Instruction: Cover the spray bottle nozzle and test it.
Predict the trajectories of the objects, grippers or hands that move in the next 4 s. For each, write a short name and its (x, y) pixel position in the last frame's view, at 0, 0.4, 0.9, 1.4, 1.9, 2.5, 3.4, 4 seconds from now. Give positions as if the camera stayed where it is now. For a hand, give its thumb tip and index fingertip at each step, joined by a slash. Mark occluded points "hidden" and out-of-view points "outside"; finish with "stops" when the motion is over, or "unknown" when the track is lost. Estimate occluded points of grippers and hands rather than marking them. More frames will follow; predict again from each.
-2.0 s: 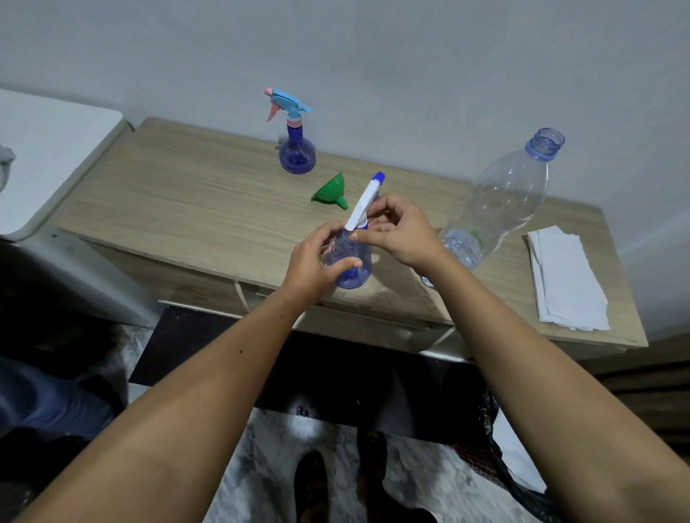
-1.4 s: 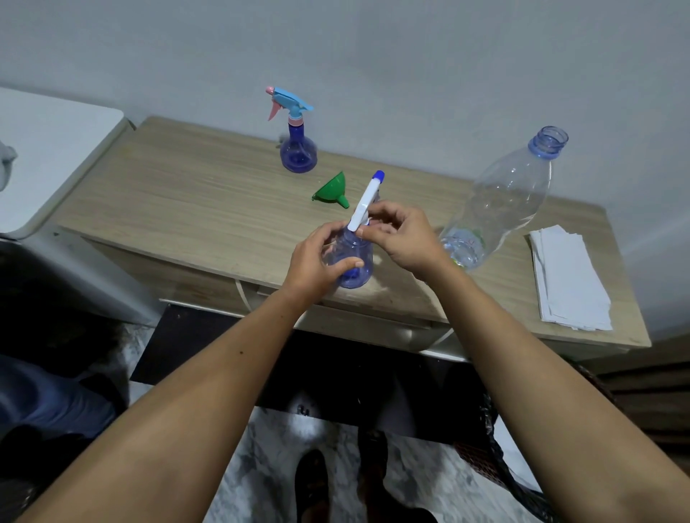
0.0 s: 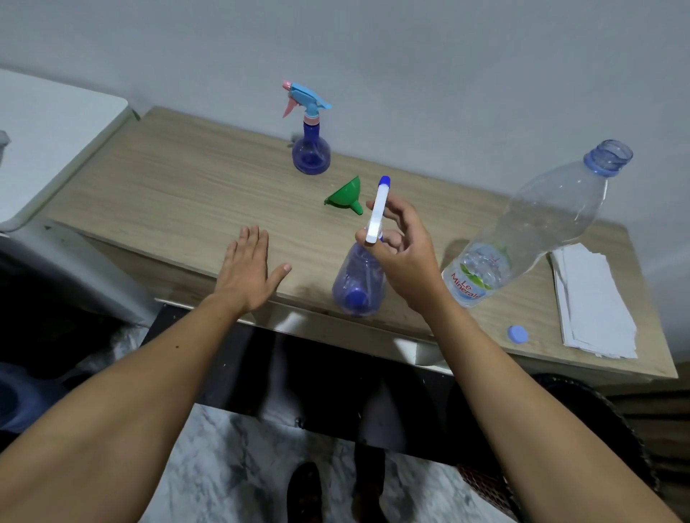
tall blue spray bottle with white trigger head: (363, 267) (357, 314) (345, 332) (345, 328) (348, 330) (351, 277) (376, 110) (373, 141)
left hand: (286, 262)/(259, 230) (278, 250)/(258, 220) (277, 252)/(258, 223) (277, 253)/(258, 223) (278, 254)/(258, 224) (344, 300)/(326, 256) (383, 152)/(359, 114) (379, 176)/(358, 146)
right hand: (357, 240)/(375, 204) (337, 259)/(334, 252) (324, 271)/(325, 280) (324, 269)/(322, 281) (331, 266)/(332, 288) (360, 229)/(355, 219) (389, 69)/(395, 58) (383, 111)/(387, 101)

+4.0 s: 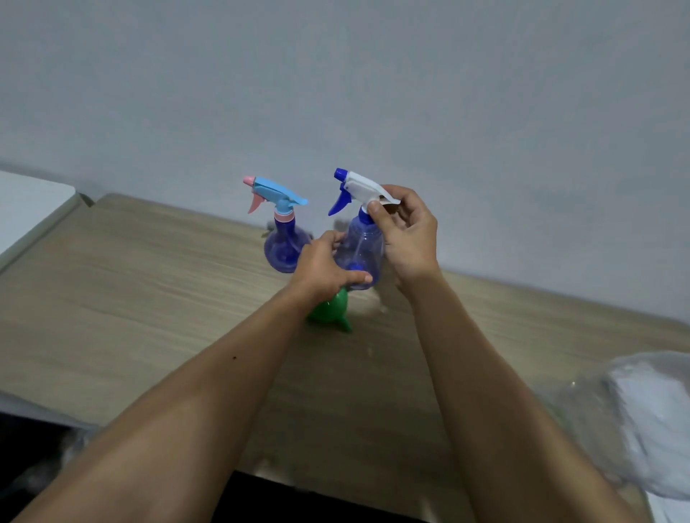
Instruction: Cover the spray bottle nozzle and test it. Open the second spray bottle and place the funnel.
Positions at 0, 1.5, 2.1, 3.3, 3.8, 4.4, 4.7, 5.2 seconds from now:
small round purple bottle: (286, 247) (282, 248) (267, 281) (337, 440) (340, 443) (339, 452) (340, 453) (341, 459)
light blue and pink spray head: (275, 194) (277, 196) (256, 226) (344, 410) (348, 422) (347, 425) (346, 424) (350, 438)
left hand: (372, 279)/(345, 238) (298, 274)/(263, 231) (267, 305)/(246, 265) (352, 482)/(319, 410) (355, 478)/(321, 411) (359, 491)/(323, 422) (365, 502)/(328, 421) (360, 512)/(331, 430)
right hand: (372, 209)/(377, 197) (280, 237)/(302, 209) (256, 251)/(265, 236) (339, 430)/(364, 411) (338, 444)/(361, 413) (346, 450)/(372, 439) (355, 445)/(366, 429) (340, 465)/(369, 432)

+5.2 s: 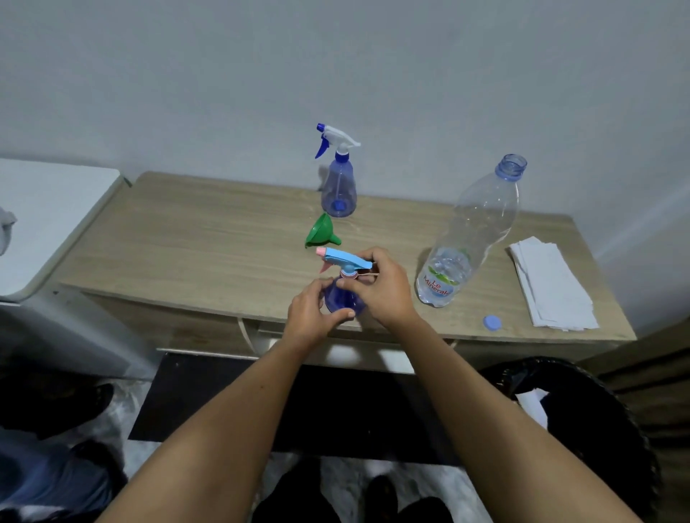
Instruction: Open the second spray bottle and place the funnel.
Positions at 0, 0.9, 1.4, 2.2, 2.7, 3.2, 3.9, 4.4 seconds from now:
light blue and pink spray head: (345, 260) (346, 261) (363, 213) (375, 256) (377, 266) (373, 270) (380, 270) (380, 270)
right hand: (342, 282)/(355, 263) (344, 279)/(358, 265) (360, 234)/(386, 214) (382, 273)/(394, 255) (385, 278)/(397, 260) (381, 283)/(391, 272) (341, 239)/(341, 225) (328, 234)/(322, 225)

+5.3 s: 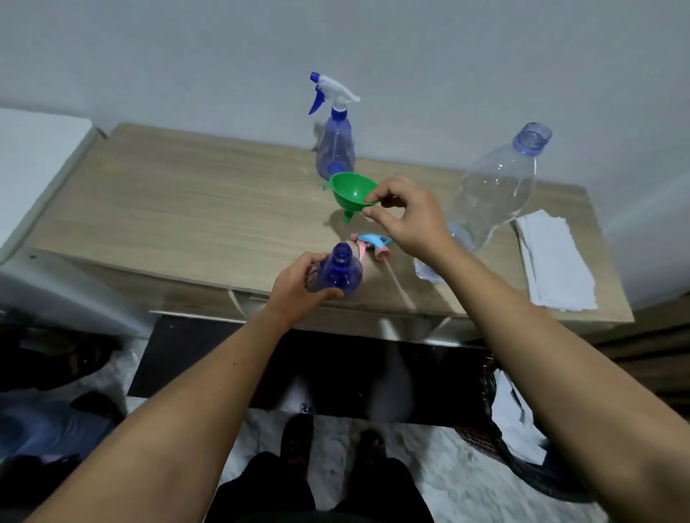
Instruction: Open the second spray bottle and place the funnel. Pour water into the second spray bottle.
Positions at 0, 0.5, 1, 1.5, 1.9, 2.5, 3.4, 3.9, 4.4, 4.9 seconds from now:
green funnel: (353, 193) (346, 226) (350, 228) (343, 236) stops
large clear plastic water bottle: (487, 199) (487, 199) (487, 199) (487, 199) (487, 199) (487, 199) (476, 204) (470, 225) (437, 308) (451, 324)
right hand: (368, 211)/(370, 205) (360, 250)/(364, 243) (366, 256)/(368, 251) (355, 264)/(359, 256) (362, 262)/(367, 246) (466, 237)/(479, 225) (443, 227)/(491, 204) (444, 246)/(492, 214) (418, 314)/(445, 269) (432, 330)/(449, 278)

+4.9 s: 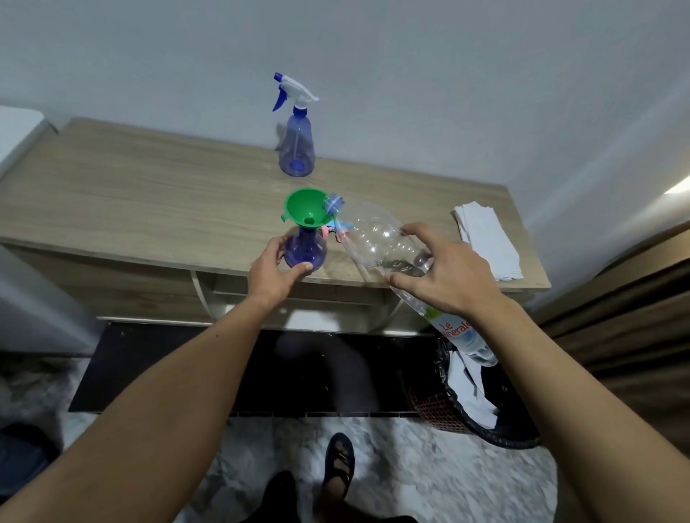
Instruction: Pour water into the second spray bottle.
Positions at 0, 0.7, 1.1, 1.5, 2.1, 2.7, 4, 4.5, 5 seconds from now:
large clear plastic water bottle: (404, 267) (419, 265) (419, 263) (419, 257) (419, 252) (394, 259) (417, 175) (418, 172) (420, 164)
right hand: (390, 272)/(401, 230) (398, 270)/(409, 227) (398, 271)/(407, 226) (398, 266)/(407, 221) (396, 263)/(407, 218) (380, 270)/(394, 229) (398, 194)/(432, 169) (396, 198)/(430, 172) (400, 200)/(441, 176)

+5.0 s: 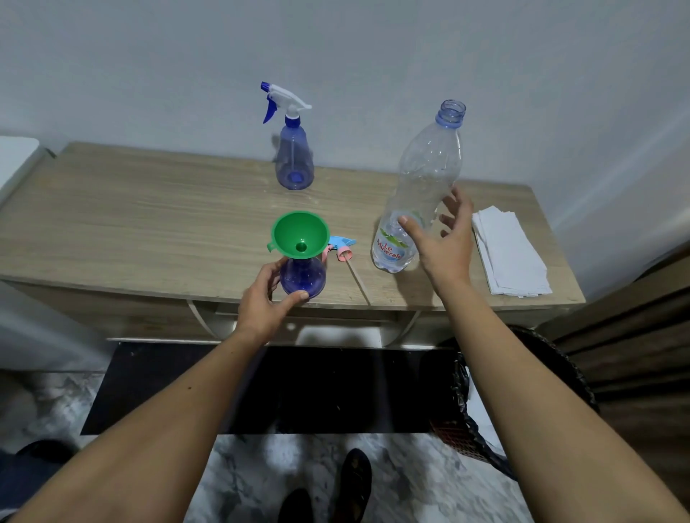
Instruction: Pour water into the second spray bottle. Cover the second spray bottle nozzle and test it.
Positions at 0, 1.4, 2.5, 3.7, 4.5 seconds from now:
light blue and pink spray head: (341, 244) (341, 244) (329, 244) (341, 227) (321, 170)
green funnel: (300, 234) (315, 198) (290, 206) stops
right hand: (402, 218)/(449, 188) (335, 214)/(338, 208) (334, 232)/(339, 219) (335, 243)/(347, 222) (311, 198)/(333, 168)

